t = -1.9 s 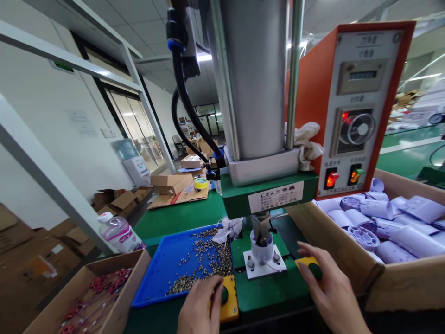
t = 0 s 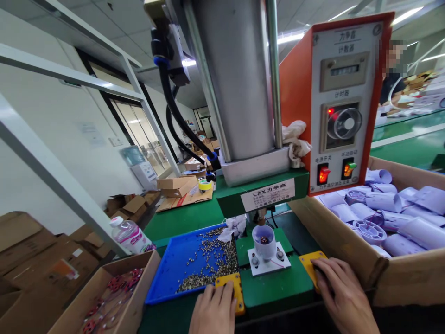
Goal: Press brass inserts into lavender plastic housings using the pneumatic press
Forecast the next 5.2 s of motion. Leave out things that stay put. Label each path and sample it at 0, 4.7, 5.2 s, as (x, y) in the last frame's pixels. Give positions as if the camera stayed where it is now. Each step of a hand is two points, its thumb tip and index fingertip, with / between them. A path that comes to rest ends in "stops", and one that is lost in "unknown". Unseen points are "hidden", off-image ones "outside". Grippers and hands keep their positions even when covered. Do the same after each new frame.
right hand: (317, 277)/(311, 264) (307, 272)/(304, 253) (267, 256)/(273, 222)

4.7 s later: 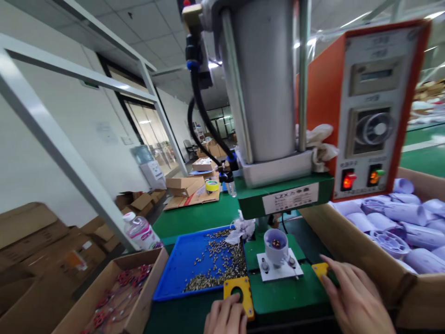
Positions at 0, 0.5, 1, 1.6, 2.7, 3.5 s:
lavender plastic housing: (276, 247) (275, 251) (274, 244) (274, 242) (275, 248) (282, 255)
right hand: (321, 279)/(317, 260) (279, 259)/(285, 225) (270, 253)/(273, 221) (277, 254)/(278, 220) (328, 279)/(321, 263) (277, 263)/(299, 230)

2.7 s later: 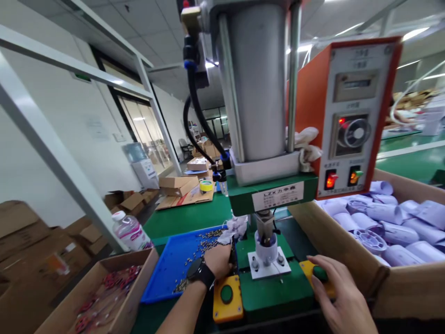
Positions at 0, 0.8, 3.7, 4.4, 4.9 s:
left hand: (229, 265)/(232, 257) (226, 253)/(230, 257) unknown
right hand: (315, 277)/(309, 262) (267, 261)/(289, 229) (261, 250)/(260, 230) (316, 282)/(310, 269) (261, 253)/(264, 221)

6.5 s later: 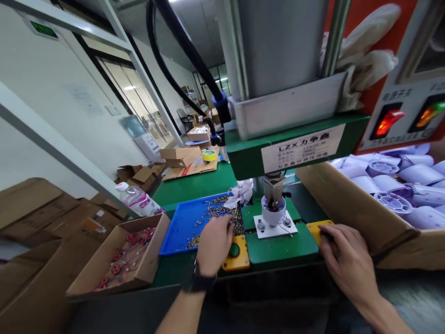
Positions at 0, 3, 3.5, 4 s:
lavender plastic housing: hidden (274, 198) (267, 208) (268, 209)
right hand: (324, 238)/(320, 229) (273, 197)/(265, 182) (277, 221)/(276, 200) (290, 224)/(293, 202)

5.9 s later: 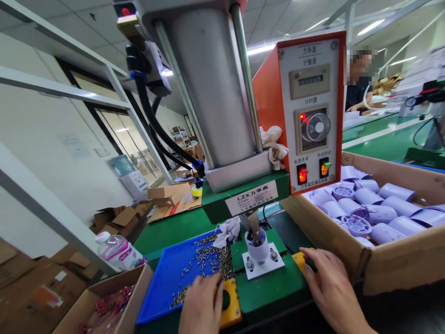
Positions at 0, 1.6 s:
left hand: (221, 284)/(224, 274) (225, 253)/(229, 256)
right hand: (303, 266)/(298, 251) outside/(295, 330)

